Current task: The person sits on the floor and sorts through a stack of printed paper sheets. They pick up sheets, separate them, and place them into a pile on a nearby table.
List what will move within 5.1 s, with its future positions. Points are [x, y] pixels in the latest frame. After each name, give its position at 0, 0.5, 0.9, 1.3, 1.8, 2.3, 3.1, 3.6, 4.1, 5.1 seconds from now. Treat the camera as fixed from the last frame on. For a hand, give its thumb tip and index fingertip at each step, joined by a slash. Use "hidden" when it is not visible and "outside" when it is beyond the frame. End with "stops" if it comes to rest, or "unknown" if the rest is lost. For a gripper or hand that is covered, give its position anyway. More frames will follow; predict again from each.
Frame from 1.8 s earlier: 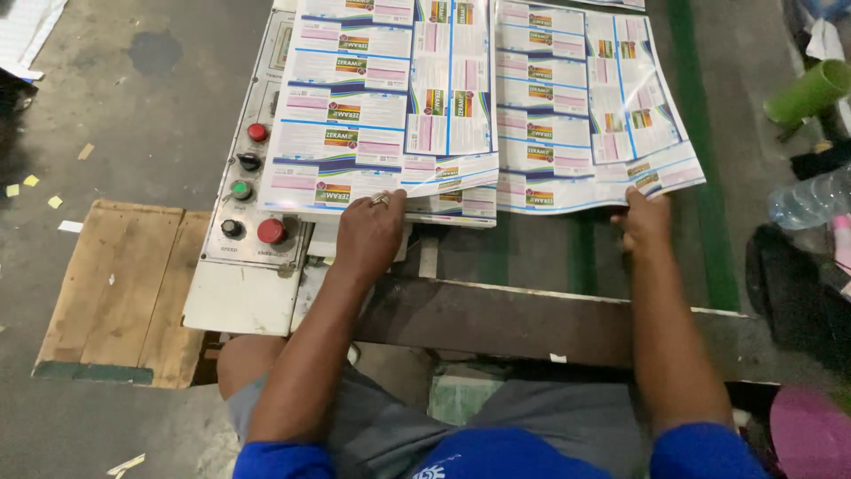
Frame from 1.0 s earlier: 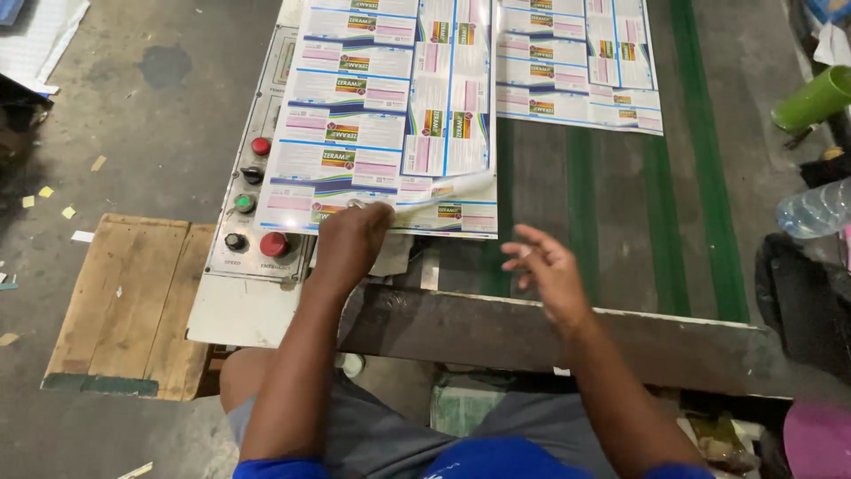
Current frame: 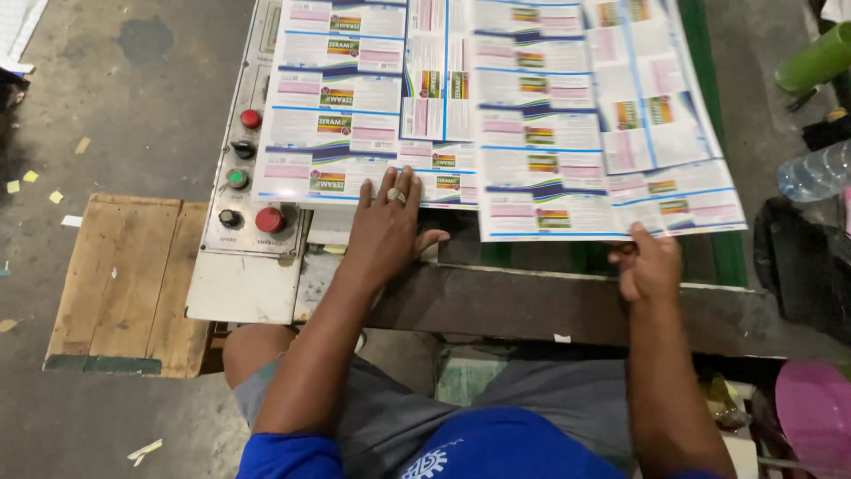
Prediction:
printed label sheet: [596, 113] [617, 91] [603, 9] outside outside hidden hidden hidden hidden hidden
printed label sheet: [372, 93] [388, 83] [415, 33] [474, 26] [542, 115] [618, 84] outside outside hidden hidden
printed label sheet: hidden hidden hidden [369, 43] [369, 43] [369, 43] [470, 35] [563, 102] [606, 104] [606, 22]
printed label sheet: hidden hidden hidden hidden hidden hidden [408, 46] [408, 46] [408, 46] [445, 89]
left hand: [441, 233]/[413, 176] [382, 178]/[383, 173] [401, 176]/[400, 168] [467, 200]/[475, 180] [434, 207]/[436, 178] [406, 200]/[408, 174] [457, 203]/[465, 181] [439, 200]/[428, 169] [404, 195]/[415, 171] [484, 237]/[487, 210]
right hand: [636, 224]/[634, 217] [635, 191]/[630, 180] [616, 68]/[608, 67] [529, 199]/[520, 194] [614, 218]/[612, 213] [652, 187]/[651, 180] [528, 203]/[521, 193] [613, 213]/[612, 204] [632, 204]/[629, 197] [502, 242]/[490, 223]

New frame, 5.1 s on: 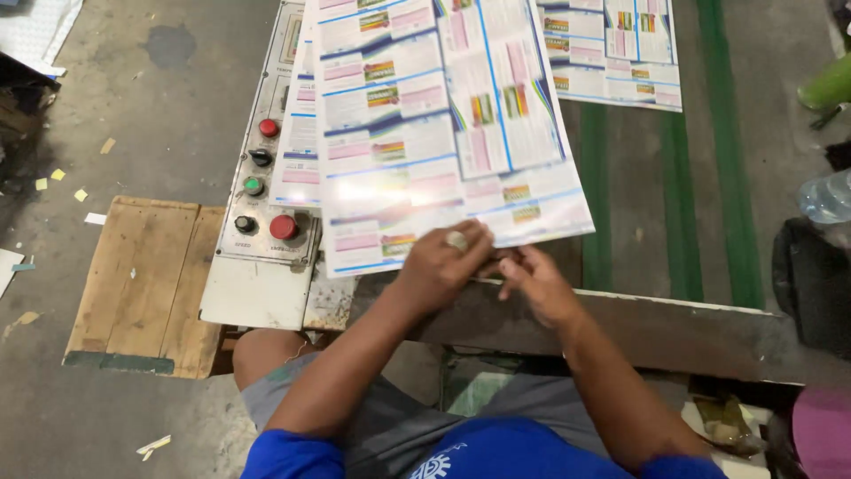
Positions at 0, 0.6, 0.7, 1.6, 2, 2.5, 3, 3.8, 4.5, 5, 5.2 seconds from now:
printed label sheet: [441, 122] [617, 133] [629, 137] [620, 44] [620, 44] hidden hidden hidden hidden hidden hidden
printed label sheet: [298, 120] [298, 120] [298, 120] [422, 90] [473, 135] [637, 154] [620, 148] [631, 77] hidden hidden hidden
printed label sheet: hidden hidden hidden [290, 126] [290, 126] [290, 126] [413, 117] [455, 148] [643, 170] [629, 141] [625, 111]
printed label sheet: hidden hidden hidden hidden hidden hidden hidden [312, 124] [312, 124] [412, 113] [414, 114]
left hand: [485, 260]/[488, 233] [436, 233]/[419, 182] [425, 219]/[418, 185] [441, 217]/[447, 200] [499, 278]/[494, 247] [419, 213]/[403, 174] [401, 201]/[408, 195] [488, 276]/[495, 252] [410, 209]/[398, 174] [397, 198]/[402, 193] [406, 196]/[406, 193]
right hand: [505, 263]/[493, 242] [655, 250]/[654, 242] [665, 256]/[662, 248] [610, 204]/[615, 192] [543, 249]/[539, 238] [680, 276]/[682, 268] [647, 241]/[647, 231] [515, 259]/[506, 247] [682, 289]/[683, 280] [647, 220]/[640, 213] [641, 233]/[642, 218]

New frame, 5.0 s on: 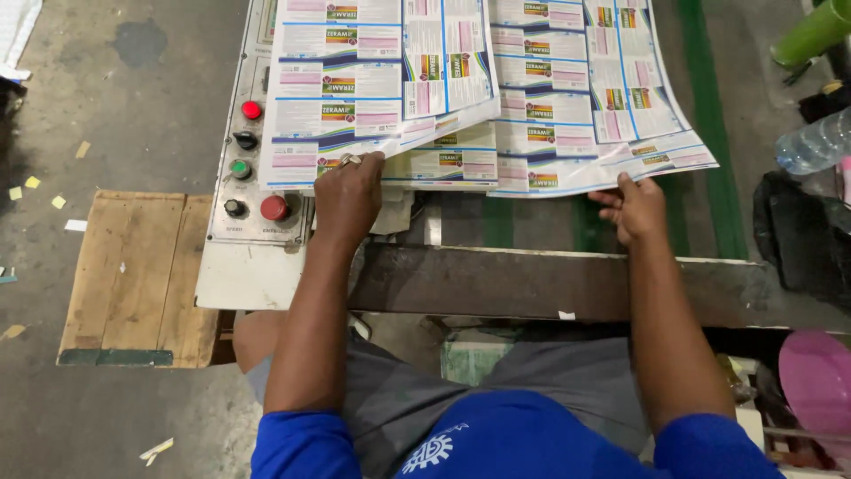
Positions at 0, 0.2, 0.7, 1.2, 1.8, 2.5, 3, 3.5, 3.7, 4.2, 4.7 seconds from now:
printed label sheet: [596, 90] [589, 58] [589, 58] hidden hidden hidden hidden hidden hidden hidden hidden
printed label sheet: [383, 77] [385, 74] [444, 115] [597, 127] [597, 108] [571, 44] outside outside outside hidden hidden
printed label sheet: hidden hidden [291, 97] [291, 97] [386, 86] [367, 69] [369, 41] [442, 88] [475, 90] [591, 81] [574, 20]
printed label sheet: hidden hidden hidden hidden hidden hidden hidden [291, 58] [291, 58] [291, 58] [380, 35]
left hand: [376, 169]/[381, 163] [384, 166]/[385, 162] [491, 248]/[493, 226] [415, 195]/[380, 142] [385, 173]/[392, 167] [381, 177]/[383, 171] [381, 166]/[386, 154] [466, 222]/[476, 197] [485, 228]/[478, 200] [402, 185]/[388, 149] [384, 172]/[390, 162]
right hand: [621, 178]/[614, 172] [616, 190]/[616, 177] [518, 224]/[505, 225] [654, 231]/[649, 228] [621, 195]/[613, 190] [607, 141]/[600, 143] [587, 98]/[581, 103] [524, 207]/[513, 202] [556, 199]/[553, 186] [635, 174]/[632, 165] [613, 91]/[603, 92]

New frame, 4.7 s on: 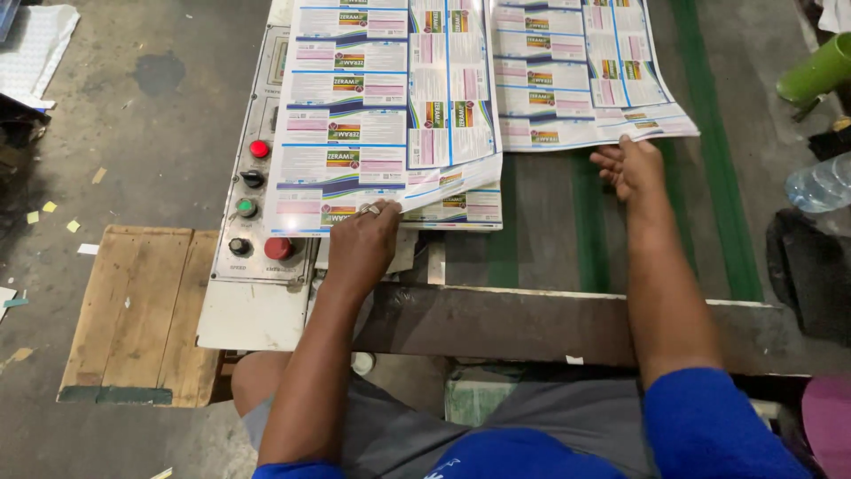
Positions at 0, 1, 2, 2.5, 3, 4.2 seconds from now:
printed label sheet: [388, 106] [610, 156] [605, 80] [605, 80] hidden hidden
printed label sheet: hidden [384, 115] [408, 113] [499, 158] [625, 190] [658, 74]
printed label sheet: hidden hidden [281, 143] [281, 143] [281, 143] [502, 161]
left hand: [391, 219]/[397, 210] [423, 232]/[396, 184] [409, 220]/[414, 202] [453, 256]/[452, 230] [406, 225]/[390, 184] [551, 290]/[559, 270]
right hand: [624, 136]/[614, 135] [648, 263]/[648, 255] [583, 217]/[577, 205] [565, 254]/[564, 241] [659, 291]/[658, 283] [554, 274]/[540, 270]

